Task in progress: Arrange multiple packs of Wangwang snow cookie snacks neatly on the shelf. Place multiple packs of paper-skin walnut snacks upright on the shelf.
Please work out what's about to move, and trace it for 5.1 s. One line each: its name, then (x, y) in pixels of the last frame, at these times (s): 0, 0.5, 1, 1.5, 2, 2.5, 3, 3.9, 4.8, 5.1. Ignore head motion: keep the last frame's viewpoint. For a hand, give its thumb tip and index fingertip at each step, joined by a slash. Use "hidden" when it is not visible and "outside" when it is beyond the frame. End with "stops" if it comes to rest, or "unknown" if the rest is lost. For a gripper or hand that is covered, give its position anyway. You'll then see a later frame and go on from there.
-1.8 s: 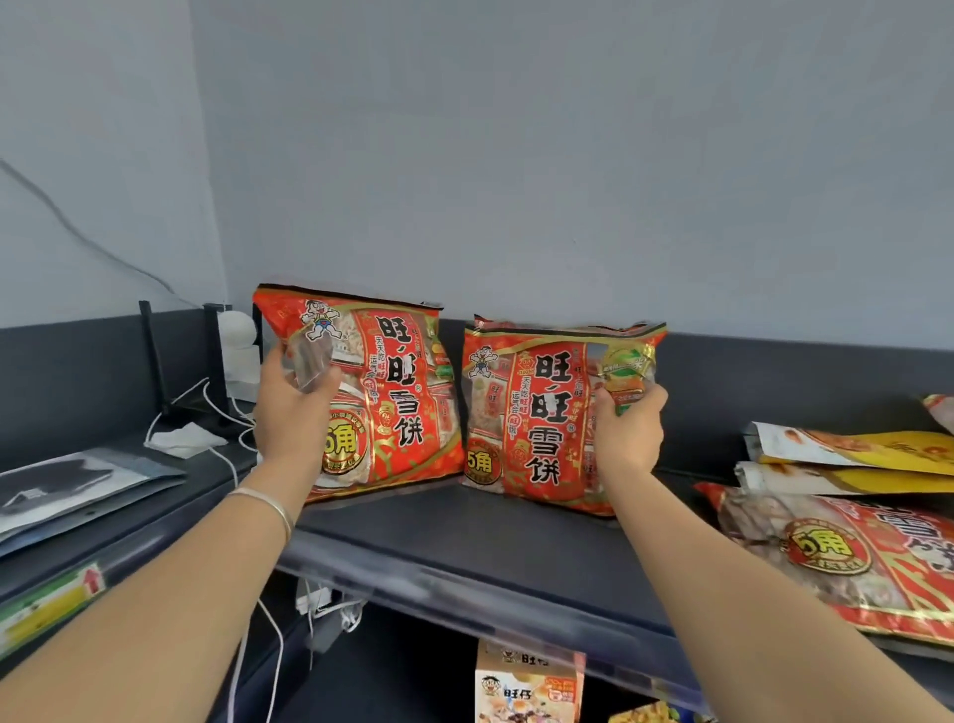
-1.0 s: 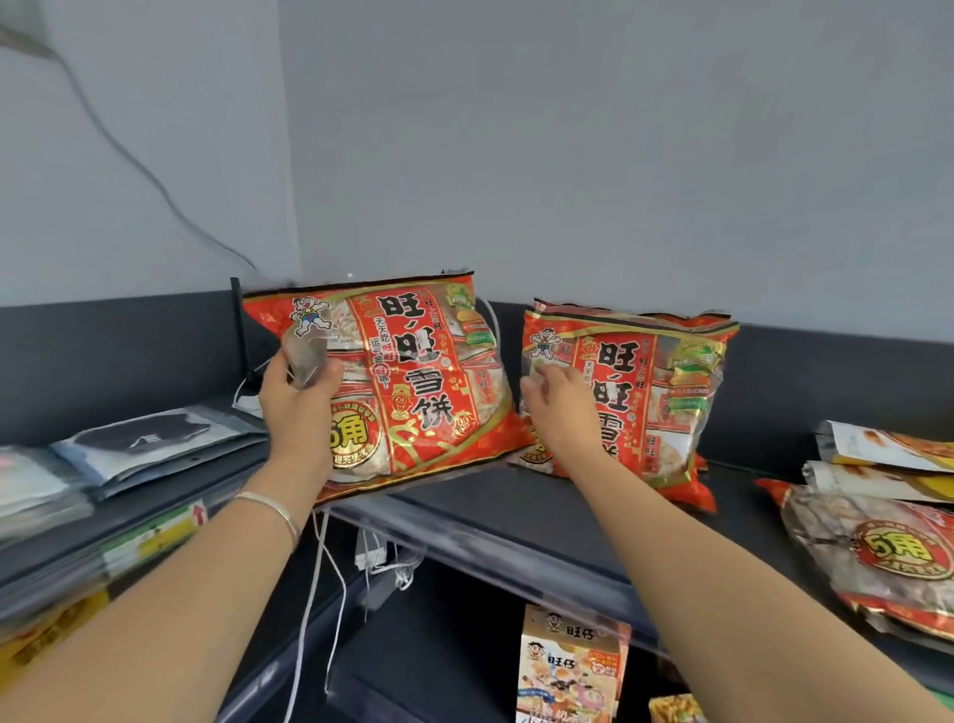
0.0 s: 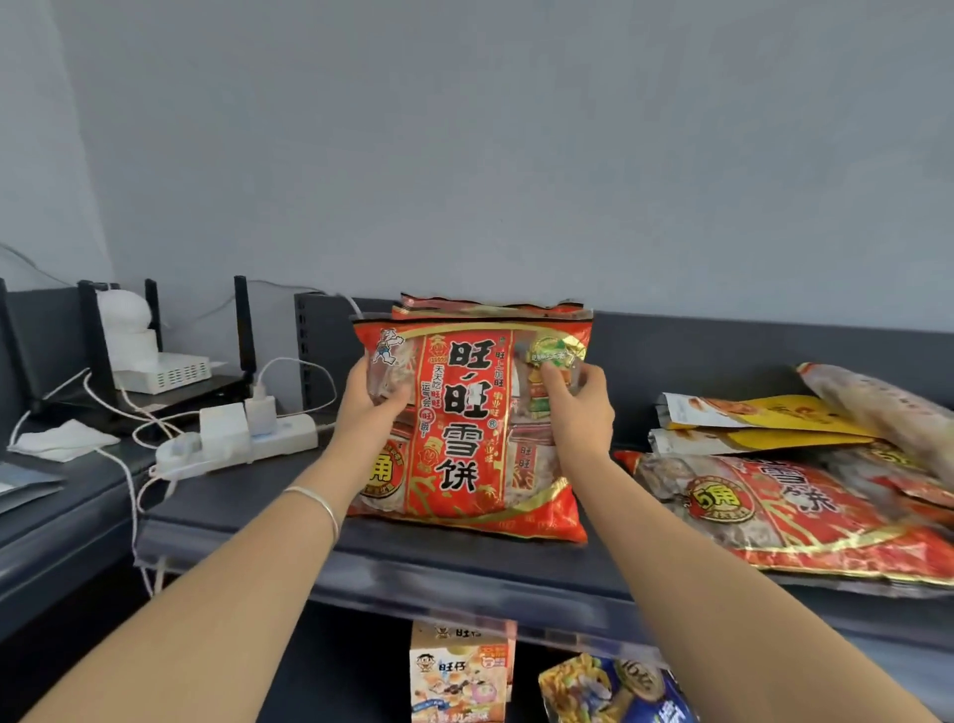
red Wangwang snow cookie pack: (468, 428) (462, 444) (425, 436) (425, 436) (425, 436) (425, 436) (425, 436) (425, 436) hidden hidden
yellow walnut pouch: (760, 414) (760, 414) (760, 414) (865, 417) (839, 413) (728, 378) (720, 370) (717, 344) outside outside
yellow walnut pouch: (753, 440) (753, 440) (753, 440) (753, 440) (753, 440) (715, 436) (709, 422) (742, 366) outside outside
left hand: (412, 378)/(380, 350) (492, 355)/(509, 341) (706, 417)/(722, 398) (781, 431)/(772, 401) (790, 434)/(771, 403) (668, 384)/(659, 391) (656, 385)/(651, 388) (672, 347)/(661, 358) outside outside
right hand: (549, 362)/(575, 363) (567, 368)/(588, 355) (756, 399)/(753, 390) (810, 431)/(789, 406) (834, 405)/(806, 398) (810, 400)/(807, 405) (752, 398)/(783, 424) (765, 358)/(745, 366) outside outside

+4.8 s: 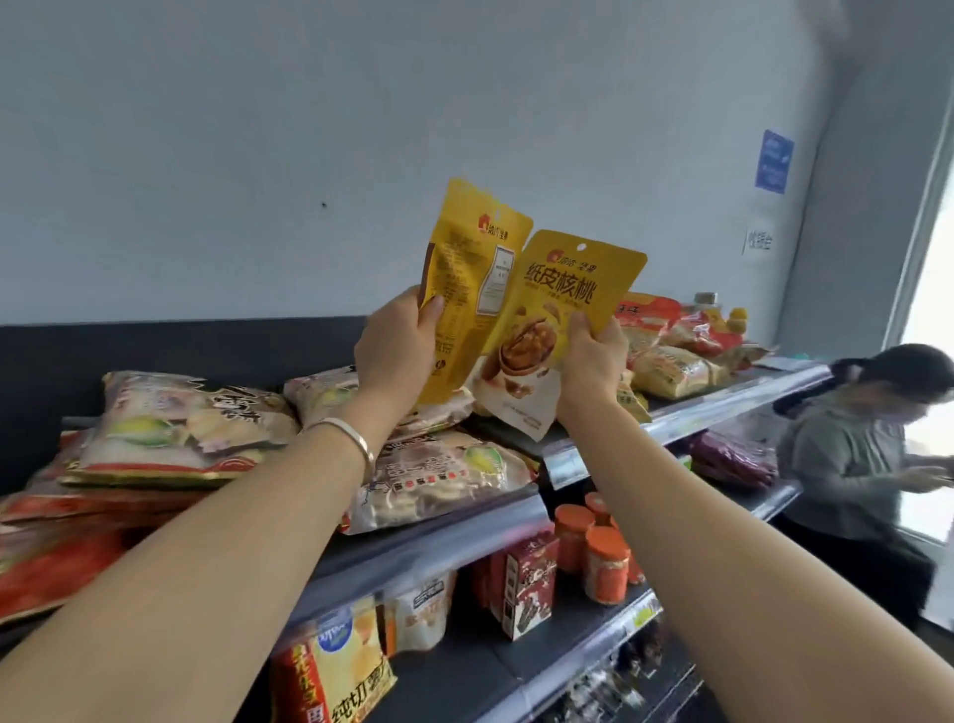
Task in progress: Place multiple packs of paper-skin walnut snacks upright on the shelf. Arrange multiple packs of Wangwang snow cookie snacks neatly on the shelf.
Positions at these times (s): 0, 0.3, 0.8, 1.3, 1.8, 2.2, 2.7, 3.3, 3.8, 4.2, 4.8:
yellow walnut pouch: (470, 291) (569, 295) (611, 279) (606, 267) (612, 271) (623, 295) (637, 313) (645, 315) (631, 325) stops
yellow walnut pouch: (552, 328) (637, 329) (675, 312) (622, 300) (601, 326) (618, 329) hidden hidden hidden hidden (636, 330)
left hand: (438, 287)/(442, 306) (547, 290)/(548, 304) (597, 274)/(594, 282) (601, 263)/(595, 275) (606, 266)/(608, 281) (627, 287)/(623, 277) (631, 332)/(610, 314) (656, 331)/(649, 319) (683, 370)/(669, 348) (703, 356)/(692, 340) (729, 350)/(721, 333)
right hand: (583, 318)/(567, 308) (664, 318)/(651, 309) (698, 296)/(689, 291) (655, 287)/(647, 280) (620, 313)/(623, 308) (651, 290)/(649, 284) (653, 317)/(646, 323) (672, 328)/(667, 323) (682, 352)/(679, 348) (706, 348)/(703, 344) (741, 341)/(738, 349)

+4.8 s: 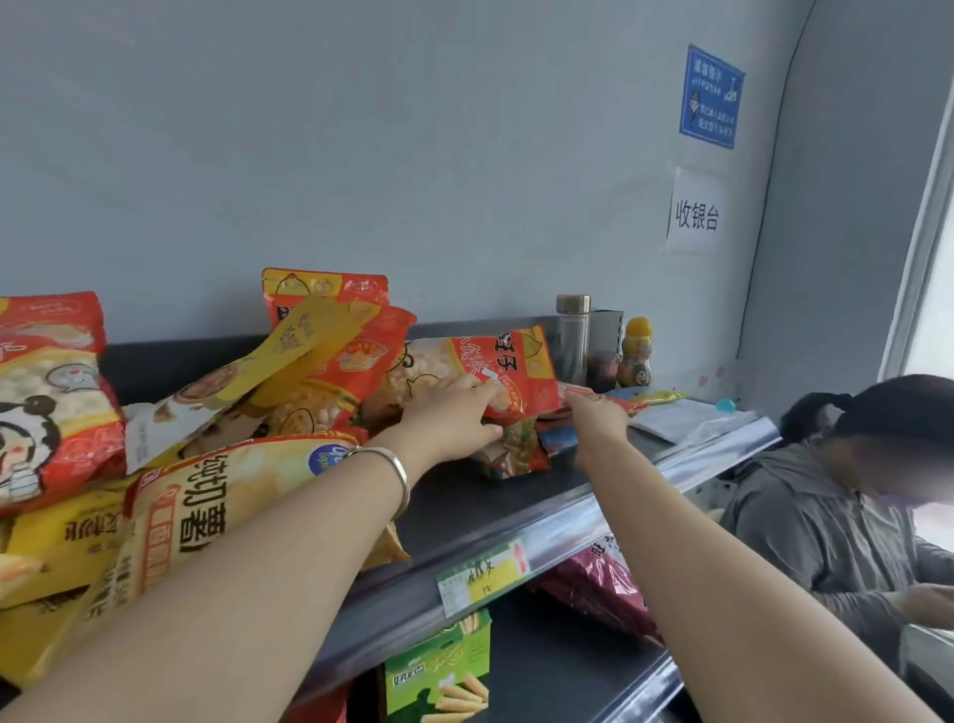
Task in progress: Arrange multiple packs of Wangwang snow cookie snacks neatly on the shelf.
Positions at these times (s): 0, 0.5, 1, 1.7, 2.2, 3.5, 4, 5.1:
red Wangwang snow cookie pack: (522, 444) (531, 436) (642, 357) (604, 361) (439, 311) hidden hidden hidden
red Wangzai snack bag: (470, 376) (474, 377) (472, 410) (484, 438) (484, 438) hidden hidden hidden
left hand: (502, 422)/(503, 380) (495, 410)/(513, 366) (504, 440)/(520, 411) (496, 292)/(456, 292) (323, 277)/(337, 277) unknown
right hand: (554, 394)/(565, 405) (571, 403)/(560, 405) (689, 354)/(668, 353) (659, 377)/(650, 370) (507, 300)/(483, 307) unknown

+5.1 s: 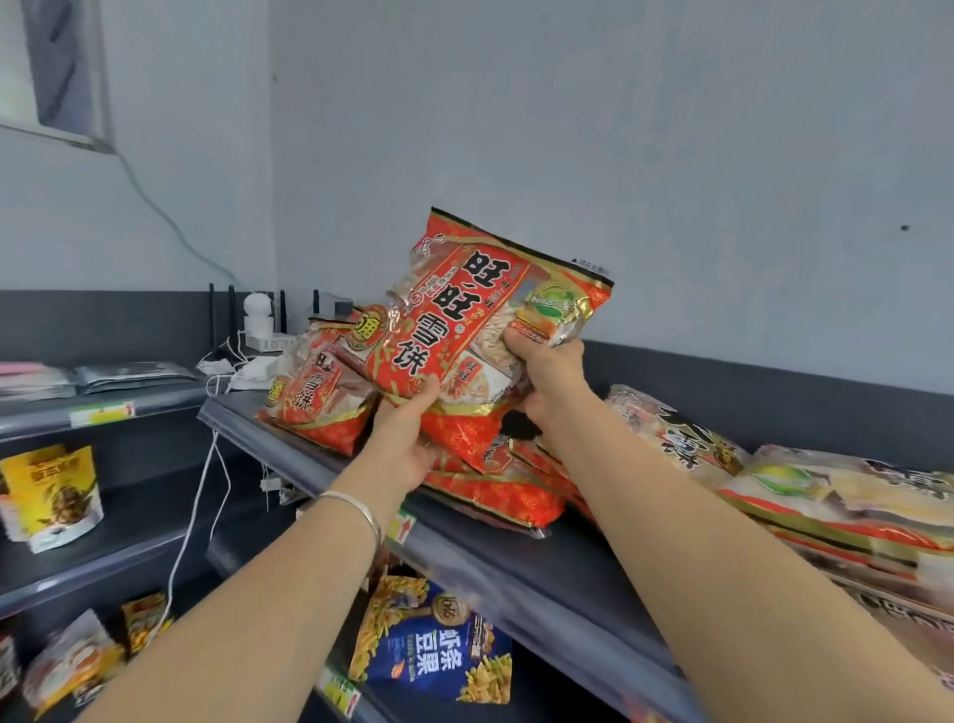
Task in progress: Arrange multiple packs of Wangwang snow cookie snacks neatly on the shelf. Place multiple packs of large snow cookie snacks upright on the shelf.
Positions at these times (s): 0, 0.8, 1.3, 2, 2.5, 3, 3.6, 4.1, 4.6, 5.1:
red Wangwang snow cookie pack: (492, 484) (492, 484) (492, 484) (492, 484) (480, 475) (470, 445) (448, 399) (473, 406) (462, 401) (459, 404)
red Wangwang snow cookie pack: (470, 328) (512, 329) (513, 378) (504, 375) (509, 328) stops
left hand: (447, 377)/(430, 379) (473, 332)/(448, 333) (482, 364)/(467, 379) (479, 385)/(453, 378) (464, 430)/(446, 437) (447, 403)/(432, 360) (409, 385)/(398, 332) (463, 396)/(444, 359) (462, 400)/(456, 370) (566, 399)/(580, 381)
right hand: (493, 334)/(530, 334) (537, 326)/(562, 313) (549, 374)/(570, 382) (534, 385)/(550, 389) (483, 443)/(503, 443) (503, 410)/(526, 429) (504, 378)/(550, 399) (505, 405)/(545, 392) (508, 411)/(533, 394) (620, 398)/(627, 388)

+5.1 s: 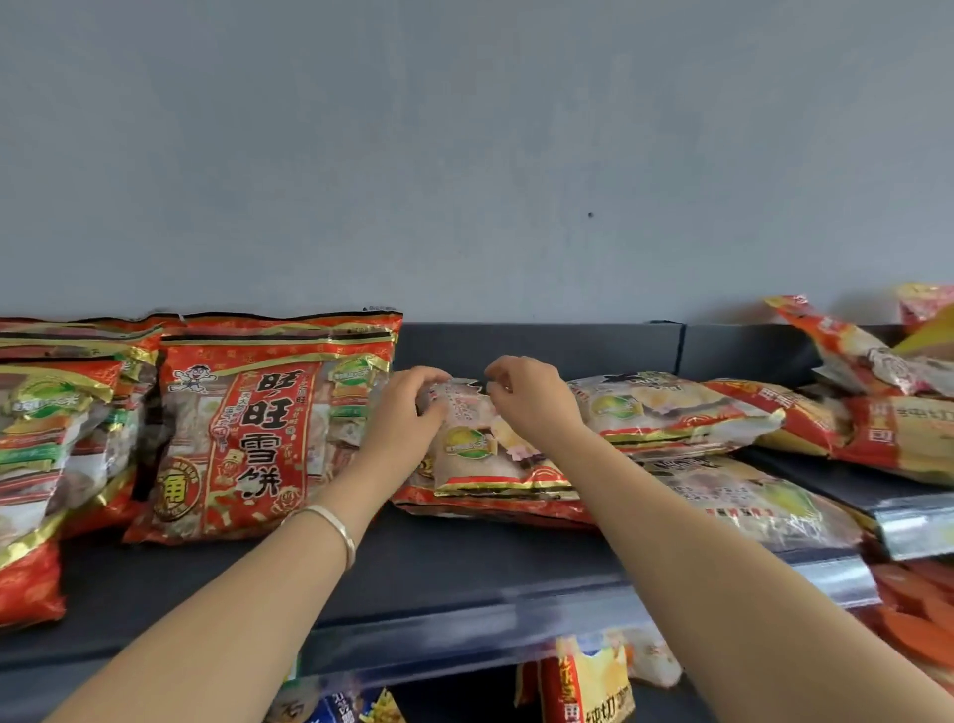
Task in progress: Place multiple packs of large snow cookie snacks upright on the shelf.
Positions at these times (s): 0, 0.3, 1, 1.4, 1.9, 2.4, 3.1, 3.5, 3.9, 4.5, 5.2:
red Wangwang snow cookie pack: (492, 507) (492, 507) (492, 507) (492, 507) (517, 493) (535, 474) (577, 451) (458, 440) (413, 436) (381, 439) (247, 472)
pale large snow cookie pack: (484, 447) (484, 447) (484, 447) (484, 447) (512, 426) (527, 411) (522, 394) (518, 472) (532, 477) stops
left hand: (445, 394)/(452, 371) (581, 390)/(583, 371) (582, 414)/(568, 390) (424, 434)/(411, 419) (432, 456)/(423, 458) (466, 463)/(441, 477) (474, 393)/(426, 353) (375, 405)/(314, 359) (364, 429)/(306, 379) (275, 476)/(217, 423) (176, 448)/(111, 422)
right hand: (493, 378)/(485, 366) (634, 369)/(618, 360) (636, 404)/(617, 396) (483, 480)/(465, 427) (467, 473)/(461, 433) (506, 395)/(504, 370) (528, 383)/(531, 360) (477, 512)/(450, 487) (427, 416)/(424, 439) (420, 426)/(417, 440) (308, 415)/(363, 418)

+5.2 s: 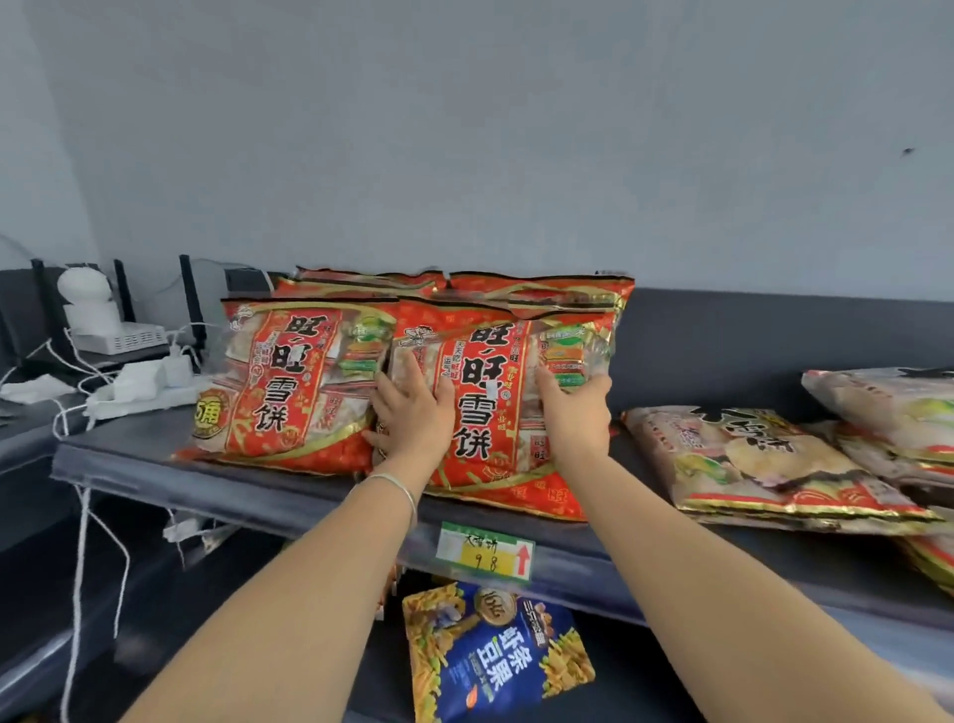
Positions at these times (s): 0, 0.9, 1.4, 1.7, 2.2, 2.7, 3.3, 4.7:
red Wangwang snow cookie pack: (492, 405) (471, 407) (485, 412) stops
pale large snow cookie pack: (760, 465) (760, 465) (760, 465) (760, 465) (760, 465) (760, 465) (753, 471) (749, 367)
pale large snow cookie pack: (894, 405) (894, 405) (894, 405) (894, 405) (898, 426) (883, 330) (835, 334) (892, 321)
left hand: (444, 377)/(403, 351) (603, 370)/(610, 338) (808, 408)/(804, 385) (870, 404)/(844, 379) (936, 405)/(893, 420) (886, 358)/(829, 287) (716, 441)/(659, 429) (762, 426)/(734, 346)
right hand: (543, 365)/(586, 376) (637, 374)/(652, 357) (871, 377)/(862, 355) outside outside outside (931, 315)/outside outside

